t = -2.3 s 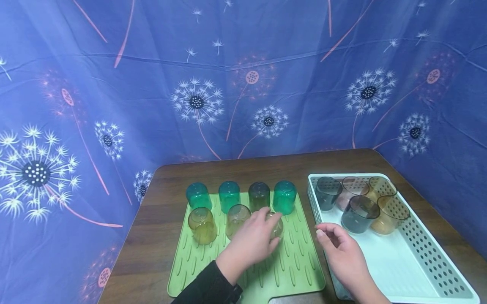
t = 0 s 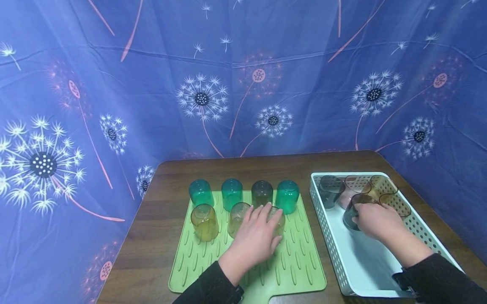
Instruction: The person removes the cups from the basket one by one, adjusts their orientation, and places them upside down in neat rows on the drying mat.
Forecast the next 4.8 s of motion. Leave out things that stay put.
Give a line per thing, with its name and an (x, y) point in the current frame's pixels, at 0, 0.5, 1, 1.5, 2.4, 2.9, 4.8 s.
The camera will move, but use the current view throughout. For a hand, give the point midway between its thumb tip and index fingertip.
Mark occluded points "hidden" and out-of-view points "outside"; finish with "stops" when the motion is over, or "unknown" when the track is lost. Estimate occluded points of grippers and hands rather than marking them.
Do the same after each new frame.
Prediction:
dark gray translucent cup: (357, 212) (357, 208) (352, 208) (324, 223) (313, 229) (304, 221) (298, 221)
left hand: (283, 226) (283, 225) (285, 225) (307, 237) (315, 232) (315, 225) (305, 227)
right hand: (360, 215) (366, 211) (365, 213) (340, 232) (332, 232) (339, 231) unknown

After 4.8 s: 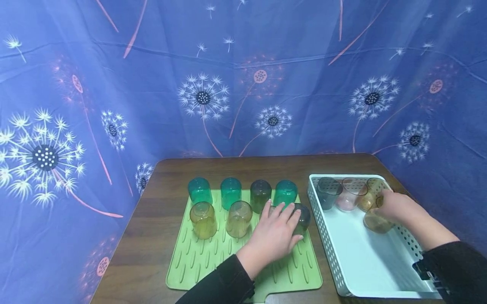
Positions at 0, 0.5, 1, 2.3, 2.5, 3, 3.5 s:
amber translucent cup: hidden hidden (387, 210) (293, 245) (290, 247) (270, 243) (227, 246)
left hand: (303, 226) (299, 228) (289, 231) (289, 253) (287, 254) (268, 246) (229, 242)

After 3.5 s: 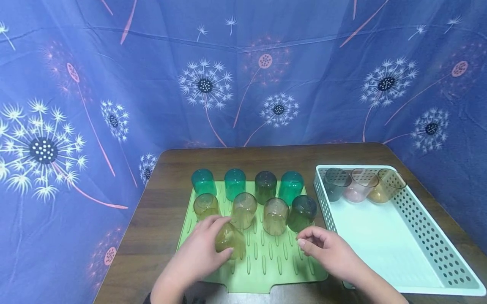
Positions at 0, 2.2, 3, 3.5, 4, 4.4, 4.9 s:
amber translucent cup: (229, 241) (205, 237) stops
amber translucent cup: (386, 186) (380, 195) (356, 192) (291, 233) (274, 247) (268, 249) (246, 236)
left hand: (232, 236) (226, 223) (235, 226) (270, 246) (282, 258) (275, 258) (261, 243)
right hand: (301, 245) (399, 200) (374, 203) (314, 237) (296, 251) (291, 246) (306, 249)

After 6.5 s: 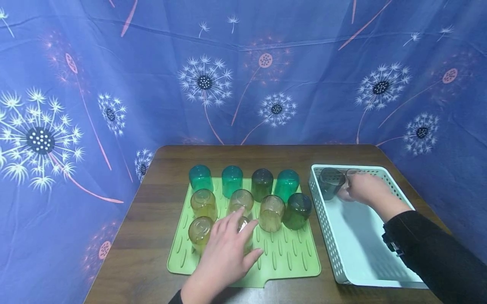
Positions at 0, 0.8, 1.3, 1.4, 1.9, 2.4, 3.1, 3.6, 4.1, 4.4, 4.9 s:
pale pink translucent cup: (348, 188) (376, 170) (338, 195) (325, 206) (287, 239) (279, 235) (279, 229) (275, 231) stops
dark gray translucent cup: (330, 183) (330, 183) (330, 183) (330, 183) (330, 183) (330, 183) (330, 183) (330, 183) (327, 182) (329, 185) (343, 178)
left hand: (261, 239) (263, 230) (269, 230) (273, 232) (291, 252) (284, 247) (288, 244) (289, 246) stops
right hand: (353, 191) (394, 175) (360, 205) (346, 215) (301, 248) (295, 246) (303, 254) (336, 187) (339, 189) (341, 191) (359, 183)

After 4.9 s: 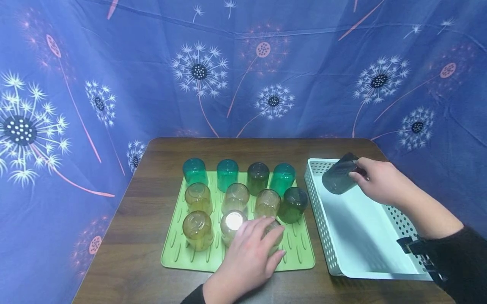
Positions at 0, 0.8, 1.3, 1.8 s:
dark gray translucent cup: (342, 174) (305, 235) (304, 239) (309, 235)
left hand: (287, 243) (301, 250) (307, 247) (315, 245)
right hand: (357, 178) (325, 237) (325, 231) (335, 225)

